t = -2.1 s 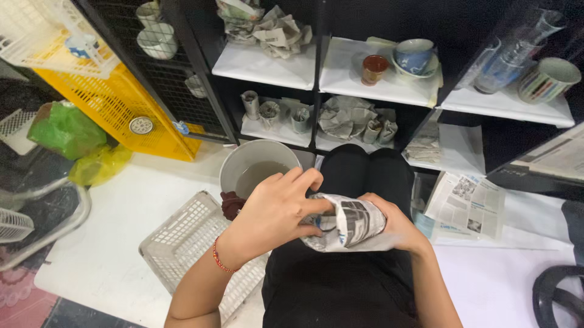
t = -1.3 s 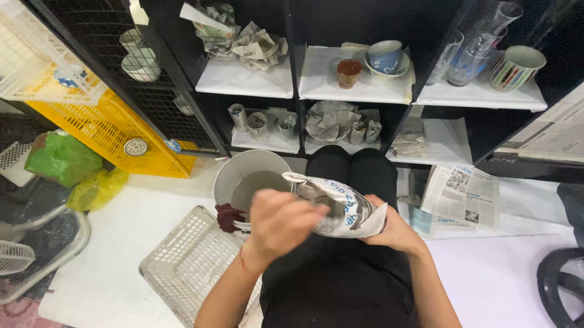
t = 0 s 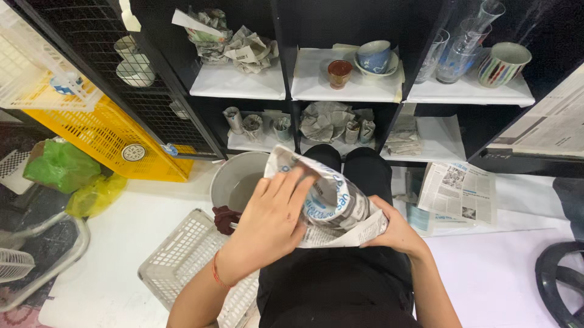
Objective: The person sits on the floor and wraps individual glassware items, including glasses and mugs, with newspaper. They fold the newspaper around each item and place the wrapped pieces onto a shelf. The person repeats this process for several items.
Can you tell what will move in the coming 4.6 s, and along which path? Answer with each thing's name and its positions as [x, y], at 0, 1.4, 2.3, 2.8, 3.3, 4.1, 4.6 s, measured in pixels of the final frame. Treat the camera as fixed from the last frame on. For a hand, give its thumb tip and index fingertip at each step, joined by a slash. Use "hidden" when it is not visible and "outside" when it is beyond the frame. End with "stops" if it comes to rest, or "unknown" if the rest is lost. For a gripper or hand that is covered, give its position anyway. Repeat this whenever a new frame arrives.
crumpled newspaper sheet: [333, 200] [334, 203] [332, 224] [322, 218] [304, 179] [426, 203] [401, 232]
tall clear glass: hidden hidden hidden hidden hidden [328, 188] [410, 167]
left hand: [299, 218]/[312, 175] [330, 204]/[329, 192] [327, 188]/[325, 157] [337, 211]/[316, 150] [333, 208]/[285, 158] [345, 215]/[301, 158] [423, 187]/[403, 130]
right hand: [360, 246]/[358, 208] [391, 219]/[359, 205] [378, 195]/[345, 190] [376, 214]/[338, 217] [360, 200]/[342, 197] [506, 200]/[505, 206] [434, 205]/[442, 186]

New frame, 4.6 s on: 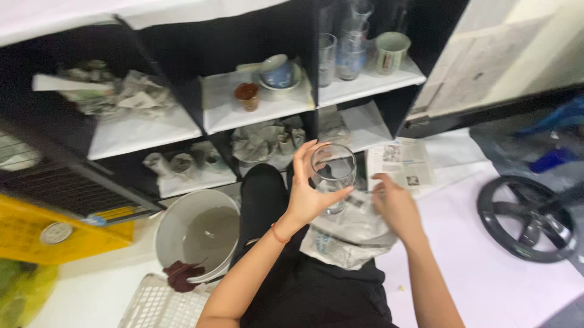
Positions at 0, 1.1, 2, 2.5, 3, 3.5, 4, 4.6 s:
crumpled newspaper sheet: [351, 232] [366, 197] [382, 147] [417, 179] [417, 179] [399, 170] stops
tall clear glass: [333, 175] [391, 125] [358, 100] [400, 69] [416, 35] [415, 20] [411, 16] [404, 22]
striped ceramic cup: [391, 53] [391, 53] [391, 56] [444, 79] [440, 81] [417, 79] stops
left hand: [351, 191]/[315, 141] [406, 140]/[382, 83] [374, 115]/[347, 61] [415, 88]/[390, 31] [432, 48]/outside [433, 30]/outside [432, 34]/outside [412, 57]/[393, 46]
right hand: [372, 196]/[374, 177] [378, 157]/[400, 138] [386, 77]/[397, 61] [433, 104]/[441, 96] [430, 105]/[438, 94] [409, 101]/[417, 89] [406, 97]/[414, 87] [406, 100]/[413, 92]

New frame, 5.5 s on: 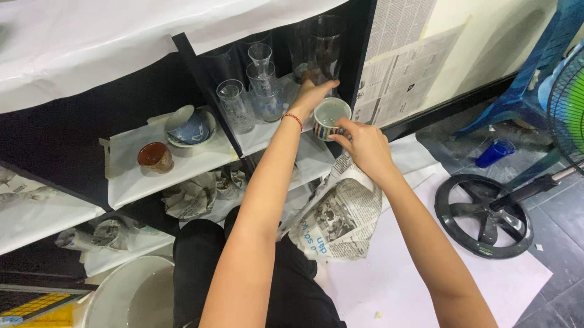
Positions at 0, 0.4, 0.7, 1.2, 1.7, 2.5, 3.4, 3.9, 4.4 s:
left hand: [337, 82]/[317, 75] [337, 83]/[317, 63] [334, 86]/[322, 66] [337, 85]/[322, 65] [335, 84]/[322, 65] [337, 75]/[316, 62] [333, 83]/[304, 67] [335, 84]/[305, 70] [336, 83]/[313, 80]

